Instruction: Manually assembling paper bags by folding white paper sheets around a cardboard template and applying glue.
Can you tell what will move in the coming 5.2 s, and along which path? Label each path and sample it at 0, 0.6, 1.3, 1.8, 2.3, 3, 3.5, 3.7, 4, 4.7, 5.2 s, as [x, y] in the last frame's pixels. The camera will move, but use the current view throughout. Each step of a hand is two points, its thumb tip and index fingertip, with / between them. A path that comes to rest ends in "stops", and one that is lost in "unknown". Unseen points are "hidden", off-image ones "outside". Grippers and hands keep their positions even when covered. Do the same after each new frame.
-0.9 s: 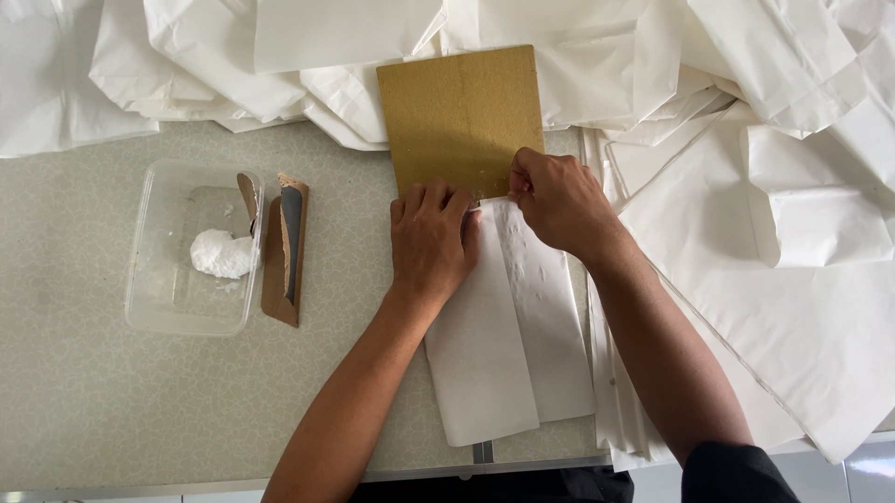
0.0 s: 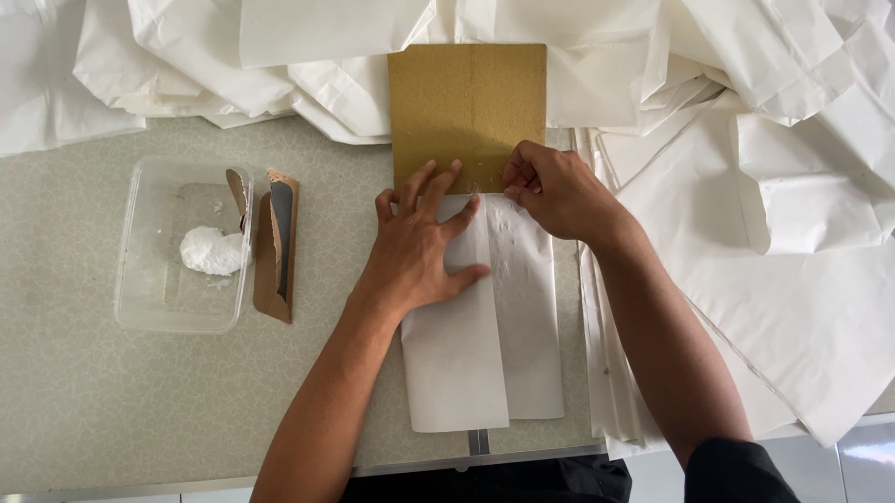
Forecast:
small brown cardboard glue spreader: [238, 194] [238, 194] [238, 194] [238, 194] [240, 198] [399, 121] [497, 239] [488, 220] [482, 213] [504, 297] [523, 399]
left hand: [487, 272]/[478, 211] [486, 352]/[497, 221] [533, 332]/[514, 229] [454, 231]/[453, 239] [450, 227]/[451, 239] [443, 211]/[468, 207] [449, 217]/[447, 198] [449, 219]/[448, 198] [449, 219]/[450, 197] [452, 218]/[453, 202] [441, 221]/[455, 204]
right hand: [513, 196]/[510, 184] [510, 196]/[507, 177] [512, 195]/[507, 177] [405, 215]/[395, 181] [269, 190]/[248, 191] [394, 144]/[381, 123] [516, 230]/[498, 234] [509, 213]/[489, 215] [504, 206]/[486, 208] [511, 289]/[506, 299] [519, 393]/[521, 394]

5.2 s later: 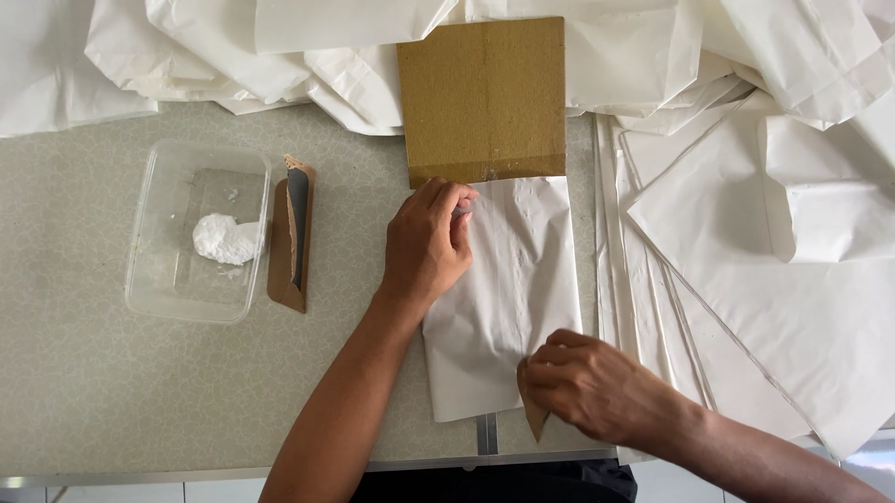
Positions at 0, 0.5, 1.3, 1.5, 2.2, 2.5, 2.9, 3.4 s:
small brown cardboard glue spreader: [533, 402] [529, 379] [416, 334] [247, 200] [237, 165] stops
left hand: [455, 218]/[471, 202] [456, 215]/[472, 203] [454, 224]/[470, 205] [452, 216]/[464, 189] [439, 196]/[428, 169] [457, 200]/[437, 182] [456, 216]/[451, 185] [440, 196]/[399, 157]
right hand: [530, 396]/[531, 398] [527, 356]/[527, 372] [439, 343]/[426, 332] [282, 189]/[235, 141] [407, 141]/[449, 151] [563, 163]/[570, 161] [543, 193]/[556, 171] [545, 152]/[568, 141]

